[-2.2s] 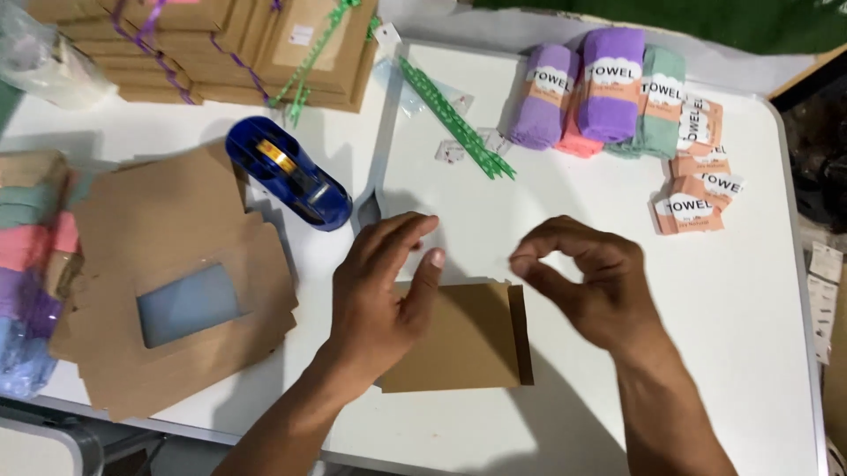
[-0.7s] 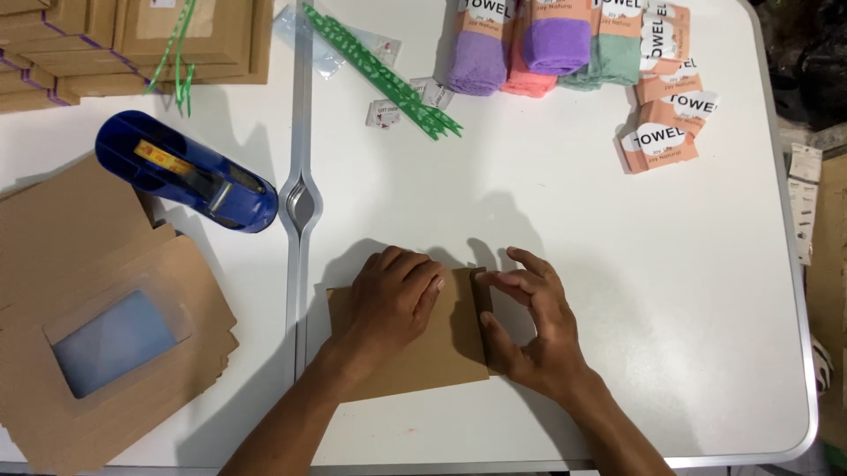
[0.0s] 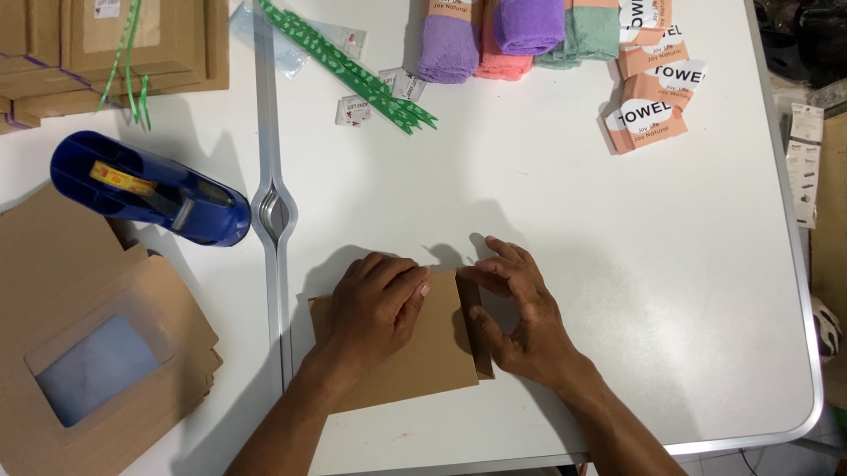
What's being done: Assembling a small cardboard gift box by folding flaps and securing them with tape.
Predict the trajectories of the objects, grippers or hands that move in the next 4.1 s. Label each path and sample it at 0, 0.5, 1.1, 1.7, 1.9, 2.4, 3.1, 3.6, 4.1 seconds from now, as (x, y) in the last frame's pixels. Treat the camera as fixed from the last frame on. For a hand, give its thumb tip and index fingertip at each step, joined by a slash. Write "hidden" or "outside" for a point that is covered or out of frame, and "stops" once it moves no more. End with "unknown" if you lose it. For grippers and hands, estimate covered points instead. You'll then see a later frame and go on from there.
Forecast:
piece of clear tape: (454, 270) (457, 267) (461, 270) (460, 270) (461, 271) (457, 276) (454, 276) (488, 258) (449, 282)
left hand: (426, 282)/(431, 275) (424, 283)/(432, 274) (431, 284)/(440, 278) (434, 286)/(441, 280) (437, 286)/(442, 279) (433, 289)/(440, 285) (424, 294)/(427, 292) (430, 297)/(429, 293) (420, 295)/(430, 274)
right hand: (471, 307)/(476, 267) (466, 294)/(474, 255) (473, 278)/(475, 260) (467, 277)/(472, 257) (470, 289)/(475, 261) (471, 282)/(476, 258) (467, 286)/(475, 263) (496, 281)/(498, 257) (459, 284)/(455, 289)

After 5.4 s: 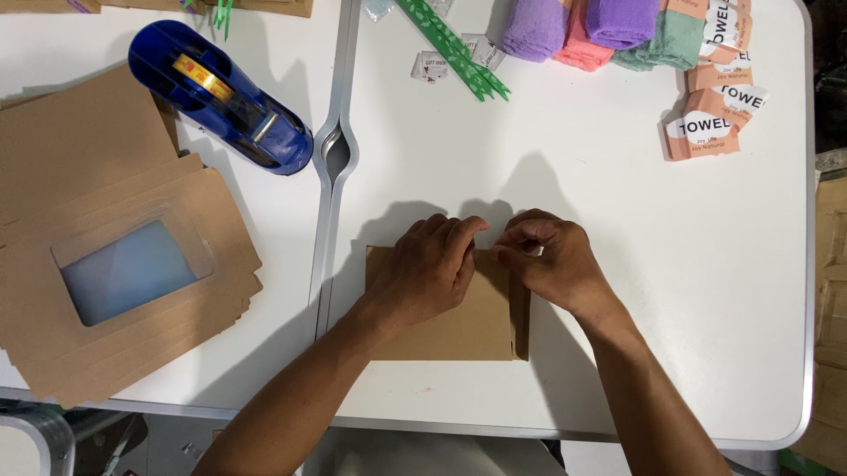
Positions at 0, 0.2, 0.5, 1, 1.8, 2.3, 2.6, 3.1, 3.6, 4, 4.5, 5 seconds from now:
small brown cardboard box: (447, 303) (447, 303) (447, 303) (447, 302) (448, 302) (443, 295) (442, 288) (441, 297) (441, 293) (433, 285) (434, 291) (457, 289)
left hand: (467, 251)/(482, 225) (466, 249)/(482, 225) (464, 249)/(481, 226) (465, 247)/(481, 228) (465, 248)/(480, 225) (453, 240)/(468, 214) (412, 234)/(413, 206) (419, 294)/(399, 230) (402, 283)/(396, 230) (408, 271)/(392, 234) (354, 249)/(348, 218) (421, 373)/(381, 321)
right hand: (498, 252)/(499, 251) (496, 251)/(498, 249) (496, 252)/(500, 249) (507, 251)/(514, 227) (490, 244)/(481, 245) (583, 256)/(576, 243) (567, 310)/(570, 292) (512, 258)/(503, 243) (501, 249)/(492, 241) (498, 248)/(494, 232) (504, 249)/(498, 234) (513, 303)/(519, 277)

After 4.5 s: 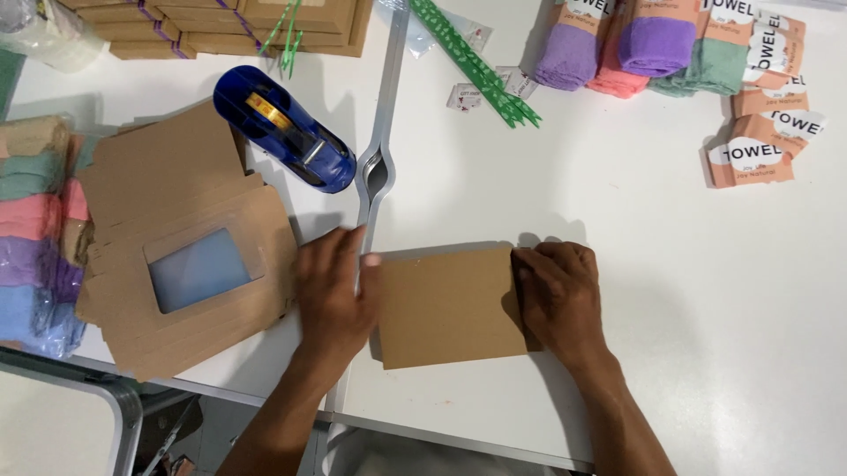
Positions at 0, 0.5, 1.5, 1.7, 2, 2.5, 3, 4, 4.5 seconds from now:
small brown cardboard box: (455, 307) (477, 306) (460, 351) (486, 327) (489, 317) stops
left hand: (379, 261)/(377, 233) (430, 381)/(396, 327) (398, 290)/(410, 275) (414, 285)/(409, 254) (340, 217)/(306, 186) (331, 179)/(318, 169) (332, 179)/(317, 172) stops
right hand: (525, 270)/(519, 255) (532, 324)/(541, 299) (489, 280)/(481, 277) (498, 248)/(492, 246) (389, 174)/(388, 165) (312, 143)/(316, 141) (318, 151)/(319, 150) (337, 158)/(337, 163) (320, 159)/(323, 171)

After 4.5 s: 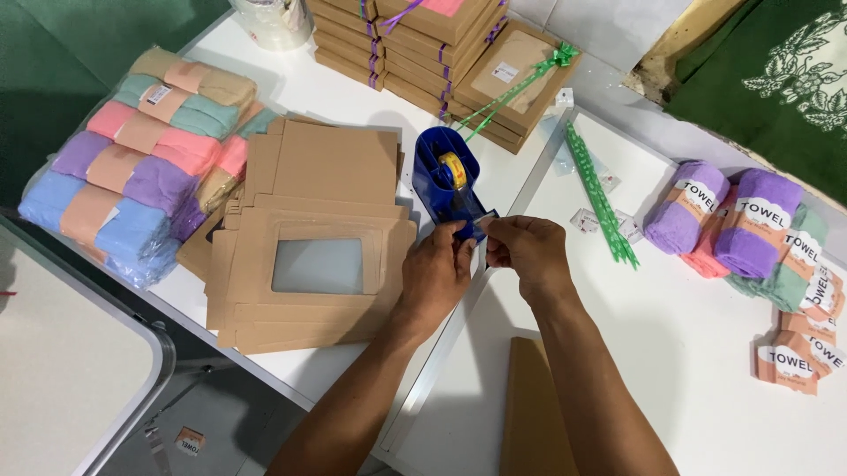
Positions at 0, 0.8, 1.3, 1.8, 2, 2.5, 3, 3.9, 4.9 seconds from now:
piece of clear tape: hidden hidden hidden hidden (483, 231) (504, 236) (572, 309) (623, 359) (535, 343)
left hand: (473, 240)/(461, 228) (474, 241)/(461, 226) (473, 242)/(461, 225) (473, 243)/(461, 226) (472, 242)/(461, 225) (468, 244)/(459, 221) (573, 314)/(578, 305) (618, 348)/(607, 361) (536, 369)/(523, 339)
right hand: (486, 225)/(482, 234) (488, 230)/(489, 236) (488, 230)/(491, 238) (486, 228)/(487, 237) (485, 233)/(486, 239) (510, 243)/(508, 250) (572, 321)/(570, 320) (631, 362)/(634, 347) (548, 347)/(542, 350)

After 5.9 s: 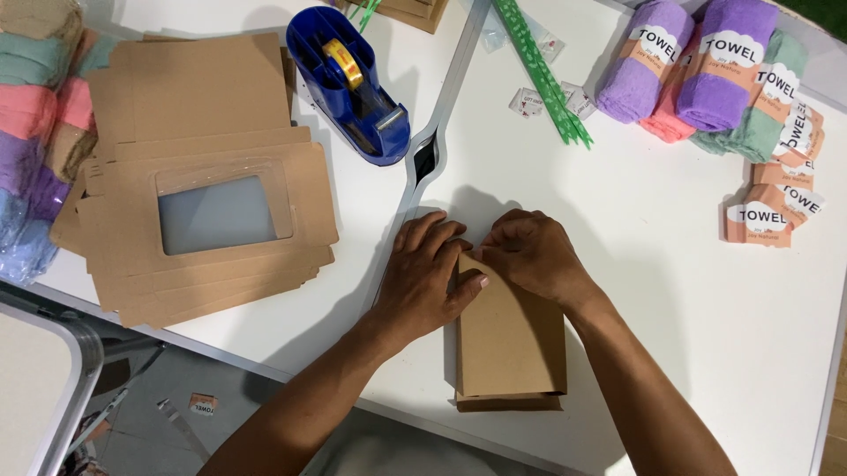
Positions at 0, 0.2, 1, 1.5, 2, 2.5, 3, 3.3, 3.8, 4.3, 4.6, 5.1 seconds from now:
piece of clear tape: hidden hidden hidden hidden hidden hidden hidden hidden hidden hidden (398, 135) (429, 152)
left hand: (482, 279)/(467, 252) (482, 280)/(466, 253) (483, 280)/(459, 250) (482, 279)/(455, 251) (422, 216)/(394, 182) (394, 150)/(375, 138) (396, 152)/(376, 139) (394, 150)/(377, 139) (394, 151)/(376, 138) (395, 151)/(377, 139) (394, 151)/(375, 139) (382, 155)/(369, 134)
right hand: (483, 254)/(485, 257) (478, 255)/(484, 257) (499, 252)/(498, 243) (480, 251)/(472, 252) (449, 144)/(442, 143) (387, 115)/(389, 112) (398, 119)/(391, 109) (400, 123)/(416, 75) (408, 135)/(416, 71) (411, 136)/(421, 73) (410, 140)/(419, 72) (442, 151)/(466, 71)

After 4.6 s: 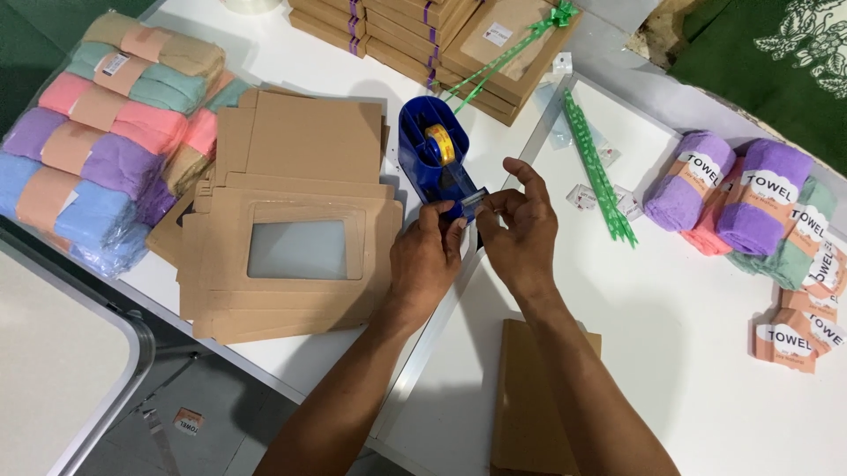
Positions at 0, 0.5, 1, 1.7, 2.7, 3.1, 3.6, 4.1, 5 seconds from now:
piece of clear tape: (475, 210) (506, 233) (572, 310) (655, 356) (584, 334) (572, 333) stops
left hand: (464, 221)/(449, 207) (457, 224)/(451, 205) (562, 295)/(569, 298) (648, 342)/(649, 352) (566, 360)/(560, 326) (562, 360)/(560, 329) (557, 362)/(563, 333) (564, 363)/(569, 343) (563, 364)/(551, 325)
right hand: (484, 216)/(506, 164) (515, 233)/(554, 176) (574, 318)/(630, 238) (661, 356)/(708, 293) (611, 343)/(596, 340) (588, 334)/(580, 335) (591, 333)/(579, 329) (588, 333)/(578, 333) (593, 336)/(593, 333)

